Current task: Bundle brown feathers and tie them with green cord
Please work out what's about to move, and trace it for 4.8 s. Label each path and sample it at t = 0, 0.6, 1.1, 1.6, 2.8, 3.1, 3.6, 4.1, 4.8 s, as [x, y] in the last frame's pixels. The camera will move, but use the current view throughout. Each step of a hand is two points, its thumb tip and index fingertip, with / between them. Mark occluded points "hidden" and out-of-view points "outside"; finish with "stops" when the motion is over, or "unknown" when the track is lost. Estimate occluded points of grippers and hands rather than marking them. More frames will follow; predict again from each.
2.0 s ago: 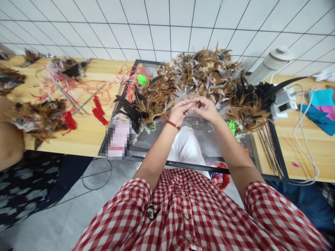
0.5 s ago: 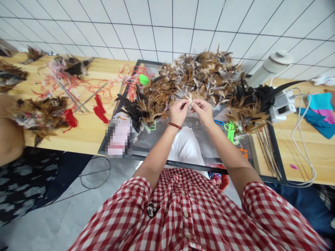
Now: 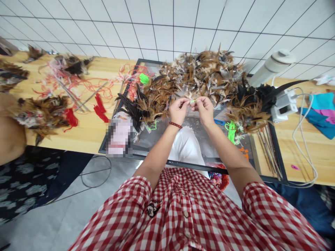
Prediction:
brown feather bundle: [189, 105] [190, 107] [190, 115] [188, 113] [194, 109] [193, 109] [194, 111] [194, 111] [191, 112]
left hand: [187, 101]/[188, 101] [194, 107]/[193, 100] [196, 103]/[194, 105] [194, 103]/[193, 107] [193, 102]/[194, 103] [194, 101]/[194, 106] [194, 103]/[194, 106] [195, 101]/[194, 104] [188, 102]/[187, 108]
right hand: [197, 97]/[197, 101] [202, 94]/[202, 100] [200, 96]/[197, 98] [203, 95]/[198, 100] [195, 100]/[192, 101] [192, 102]/[192, 104] [192, 103]/[193, 102] [197, 99]/[194, 100] [195, 101]/[197, 104]

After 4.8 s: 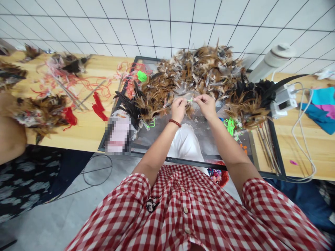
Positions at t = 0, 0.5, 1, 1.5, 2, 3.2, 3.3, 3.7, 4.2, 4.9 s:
brown feather bundle: [189, 109] [190, 109] [187, 106] [189, 107] [193, 111] [186, 108] [185, 108] [184, 105] [188, 101] [189, 107]
right hand: [193, 98]/[195, 101] [193, 97]/[195, 102] [191, 98]/[193, 102] [193, 98]/[192, 102] [193, 101]/[194, 104] [190, 104]/[193, 105] [189, 103]/[192, 104] [188, 102]/[190, 103] [192, 95]/[195, 100] [189, 100]/[192, 103]

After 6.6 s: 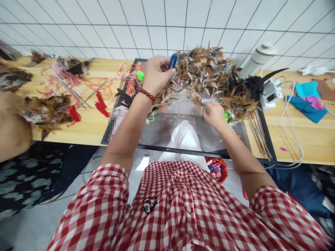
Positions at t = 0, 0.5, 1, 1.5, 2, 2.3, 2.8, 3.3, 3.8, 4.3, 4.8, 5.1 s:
brown feather bundle: [198, 100] [188, 103] [168, 128] [139, 166] [162, 140] [174, 113] [197, 109] [201, 106] [146, 169] [207, 134] [224, 105] [197, 105]
blue thread snips: [173, 63] [152, 71] [137, 72] [129, 75] [127, 70] [126, 64] [125, 87] [110, 105] [98, 120] [199, 111] [209, 109] [216, 108]
left hand: [176, 72]/[174, 70] [163, 77]/[157, 73] [152, 80]/[143, 73] [145, 83]/[136, 75] [141, 79]/[133, 73] [141, 75]/[133, 68] [138, 105]/[137, 104] [133, 162]/[124, 168] [120, 121]/[110, 130] [194, 115]/[198, 110] unknown
right hand: [203, 111]/[200, 107] [195, 111]/[191, 107] [179, 131]/[172, 132] [149, 164]/[146, 165] [171, 147]/[165, 150] [178, 127]/[172, 125] [203, 116]/[199, 113] [208, 111]/[205, 108] [162, 168]/[155, 167] [216, 141]/[215, 141] [222, 114]/[224, 117] [200, 114]/[204, 110]

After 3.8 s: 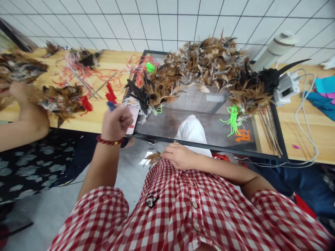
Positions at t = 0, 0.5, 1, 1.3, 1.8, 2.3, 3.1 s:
brown feather bundle: [154, 158] [216, 126] [235, 97] [206, 97] [195, 100] [191, 99] [192, 97]
green cord: hidden hidden hidden [213, 104] [206, 103] [201, 101] [200, 103]
blue thread snips: [111, 106] [207, 104] [219, 102] [226, 101] stops
left hand: [132, 108]/[122, 117] [203, 108]/[206, 103] unknown
right hand: [169, 157]/[162, 156] [225, 134]/[224, 133] [233, 106]/[234, 109] [209, 106]/[214, 103] [204, 104]/[203, 103] [202, 99]/[203, 99] [207, 95]/[206, 99]

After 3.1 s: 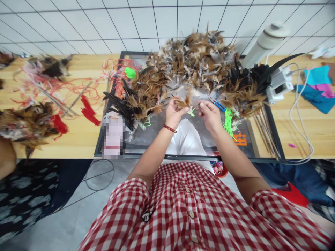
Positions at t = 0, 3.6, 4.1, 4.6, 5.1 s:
left hand: [191, 108]/[180, 96] [190, 107]/[187, 107] stops

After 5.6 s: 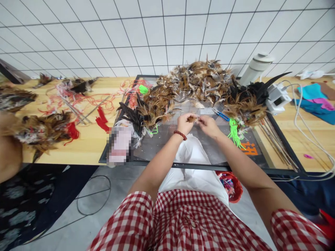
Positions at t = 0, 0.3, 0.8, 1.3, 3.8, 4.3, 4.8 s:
brown feather bundle: [192, 119] [193, 120] [194, 121] [210, 104] [197, 105] [157, 112] [153, 116]
green cord: hidden hidden hidden [204, 116] hidden [156, 128] [151, 125]
left hand: [194, 122]/[198, 119] [195, 124]/[198, 120] [194, 126]/[200, 123] [201, 117]/[198, 116] [199, 115]/[200, 118] [154, 122]/[154, 127] [151, 130]/[150, 133]
right hand: [197, 123]/[196, 124] [195, 124]/[198, 126] [193, 125]/[197, 127] [205, 112]/[208, 118] unknown

